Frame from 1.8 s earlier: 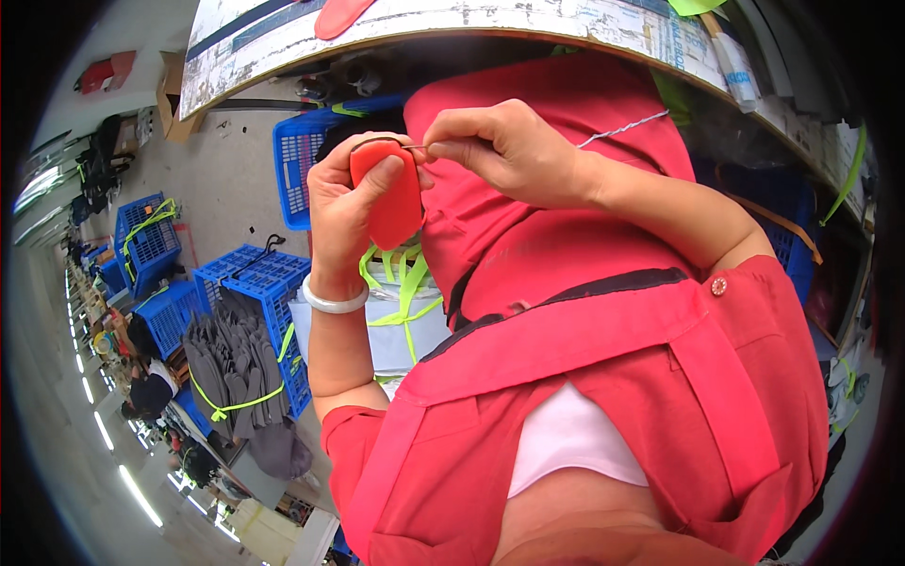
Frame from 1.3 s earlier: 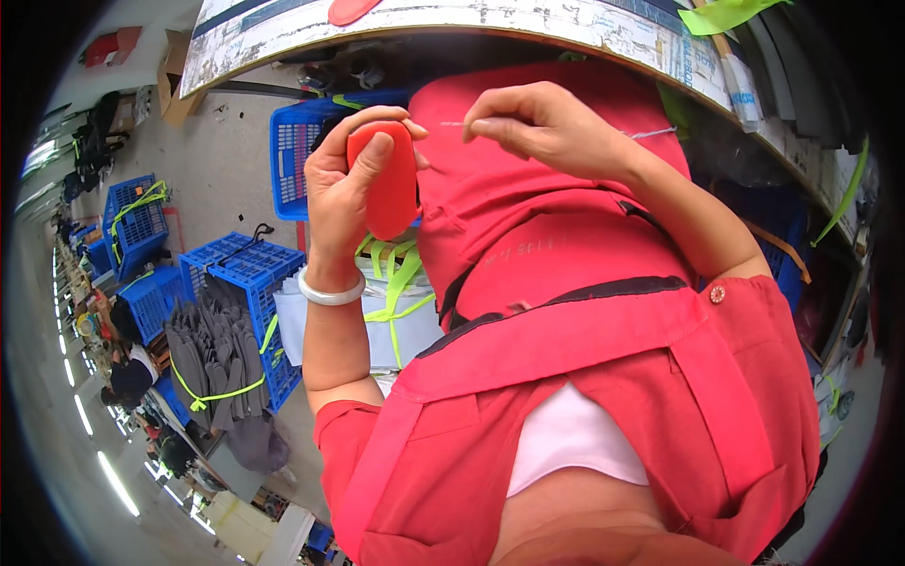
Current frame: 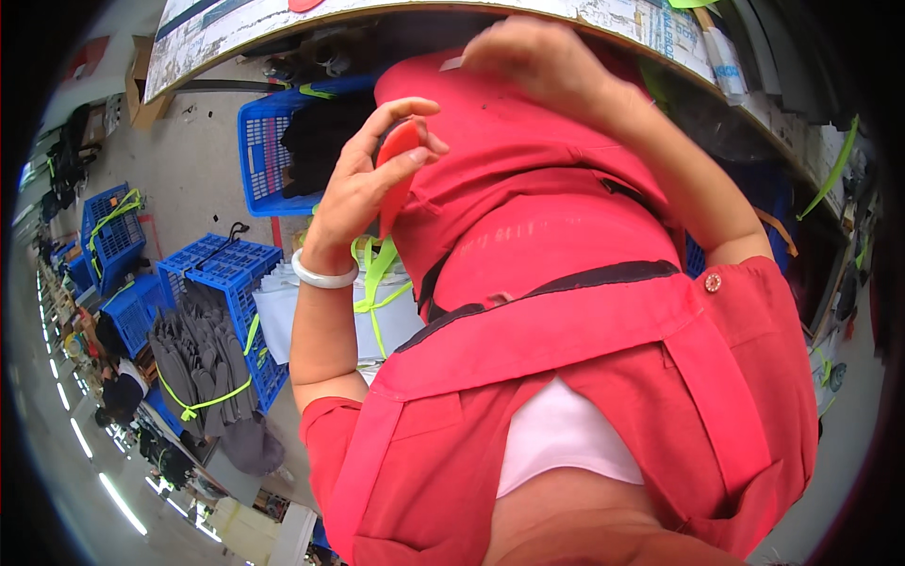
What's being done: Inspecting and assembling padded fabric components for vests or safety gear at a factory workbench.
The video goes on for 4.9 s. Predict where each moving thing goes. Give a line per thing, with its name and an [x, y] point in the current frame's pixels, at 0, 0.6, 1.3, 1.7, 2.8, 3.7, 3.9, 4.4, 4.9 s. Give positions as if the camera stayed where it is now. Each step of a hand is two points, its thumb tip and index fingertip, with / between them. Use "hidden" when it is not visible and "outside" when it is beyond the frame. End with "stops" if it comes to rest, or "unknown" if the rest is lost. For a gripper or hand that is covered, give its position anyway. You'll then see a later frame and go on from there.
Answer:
black and red padded strap: [397, 170] [405, 175] [328, 176] [319, 89] [309, 102] [337, 148] [322, 127] [309, 137] [340, 137]
left hand: [429, 160]/[435, 109] [443, 125]/[443, 111] [283, 89]/[297, 91] [396, 135]/[406, 139] [407, 141]/[407, 126] [299, 122]/[300, 120] [340, 114]/[347, 107] [329, 120]/[351, 104] [307, 129]/[327, 115]
right hand: [488, 62]/[476, 56] [439, 80]/[444, 88] [397, 95]/[407, 113] [400, 148]/[412, 145] [394, 128]/[410, 127] [390, 154]/[410, 134] [389, 130]/[406, 116] [418, 113]/[415, 110] [447, 116]/[443, 122]

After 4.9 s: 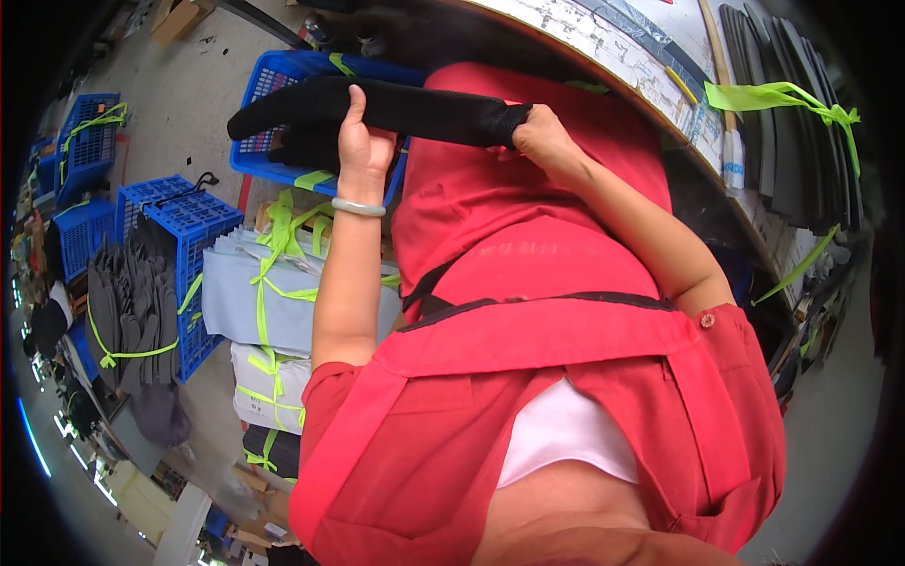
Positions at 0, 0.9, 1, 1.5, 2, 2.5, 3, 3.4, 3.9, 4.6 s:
black and red padded strap: [382, 109] [378, 138] [390, 119] [373, 102] outside [483, 87] [501, 114] [529, 138] [538, 153] [504, 101]
left hand: [350, 88]/[372, 83] [246, 137]/[259, 132] [268, 123]/[284, 115] [421, 115]/[431, 116] [406, 36]/[408, 38] [445, 47]/[442, 32] [453, 81]/[451, 63] [444, 80]/[437, 67] [437, 89]/[450, 88] [275, 150]/[289, 128]
right hand: [494, 128]/[487, 133] [493, 151]/[489, 153] [503, 132]/[498, 136] [496, 114]/[497, 109] unknown

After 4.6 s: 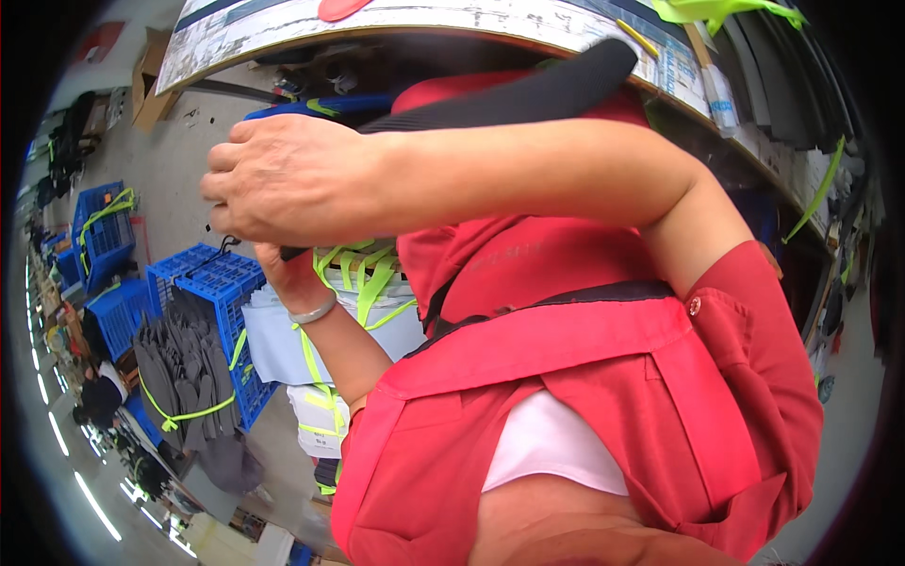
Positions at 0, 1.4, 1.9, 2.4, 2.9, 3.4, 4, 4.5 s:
black and red padded strap: [460, 112] [279, 197] [275, 213] [299, 206] [283, 174] [304, 181] [320, 124] [320, 124]
red and black fabric sleeve: [345, 7] [345, 7] [345, 7] [345, 7] [345, 7] [345, 7] [345, 7] outside
left hand: [271, 215]/[278, 192] [284, 137]/[291, 136] [289, 157]/[293, 156] [323, 137]/[331, 139] [388, 147]/[400, 139] [376, 171]/[374, 174] [424, 185]/[431, 181] [363, 155]/[364, 147]
right hand: [268, 225]/[261, 210] [454, 184]/[474, 183] [445, 184]/[468, 183] [454, 184]/[475, 183] [389, 138]/[411, 136] [407, 129]/[406, 135] [412, 137]/[409, 136] outside

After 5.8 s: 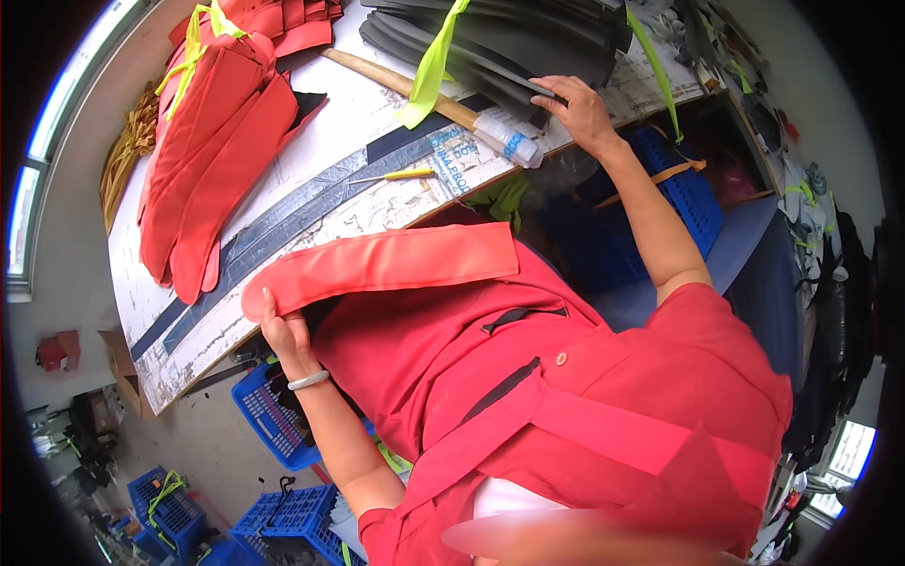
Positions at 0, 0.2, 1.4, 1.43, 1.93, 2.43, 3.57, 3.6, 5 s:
red and black fabric sleeve: [382, 262] [378, 262] [248, 347] [241, 352] [227, 387] [252, 378] [294, 397] [294, 395] [305, 365]
gray foam padding strip: [481, 71] [532, 57] [372, 319] [366, 320] [361, 343] [383, 340] [401, 345] [401, 344] [425, 320]
left hand: [263, 291]/[271, 274] [254, 296]/[265, 275] [229, 371]/[231, 351] [232, 372]/[233, 350] [243, 392]/[248, 354] [263, 385]/[267, 343] [321, 372]/[325, 352] [322, 373]/[324, 350] [341, 344]/[345, 343]
right hand: [538, 100]/[538, 83] [577, 66]/[580, 63] [295, 350]/[283, 329] [290, 350]/[279, 329] [274, 354]/[284, 328] [288, 357]/[294, 337] [329, 382]/[337, 360] [330, 382]/[339, 360] [345, 341]/[339, 327]

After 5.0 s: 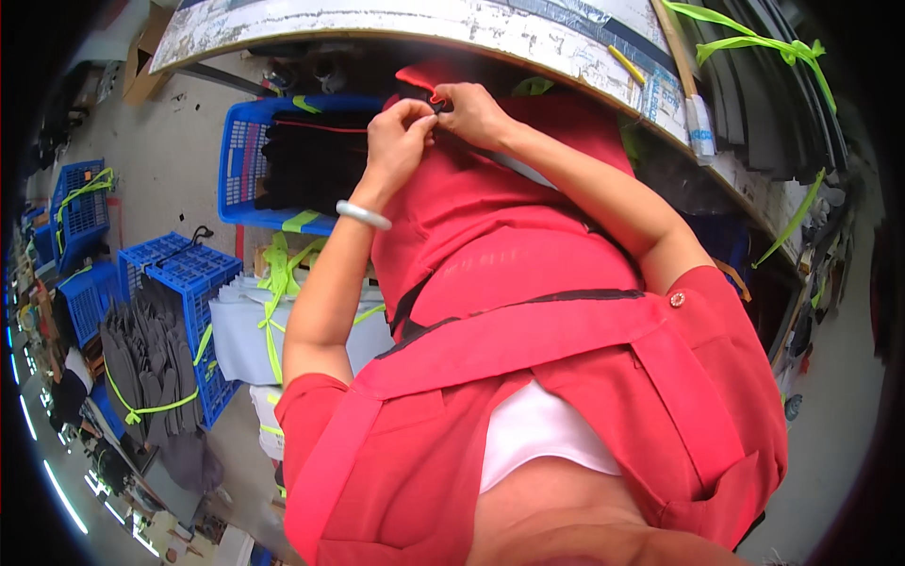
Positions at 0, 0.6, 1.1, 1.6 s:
red and black fabric sleeve: [424, 85] [315, 56] [419, 85] [424, 95]
gray foam padding strip: [520, 168] [532, 166] [523, 178] [567, 213]
left hand: [432, 116]/[434, 119] [351, 41]/[394, 13] [411, 72]/[451, 61] [408, 73]/[424, 70]
right hand: [433, 118]/[436, 104] [401, 59]/outside [432, 79]/[413, 35] [469, 155]/[435, 115]

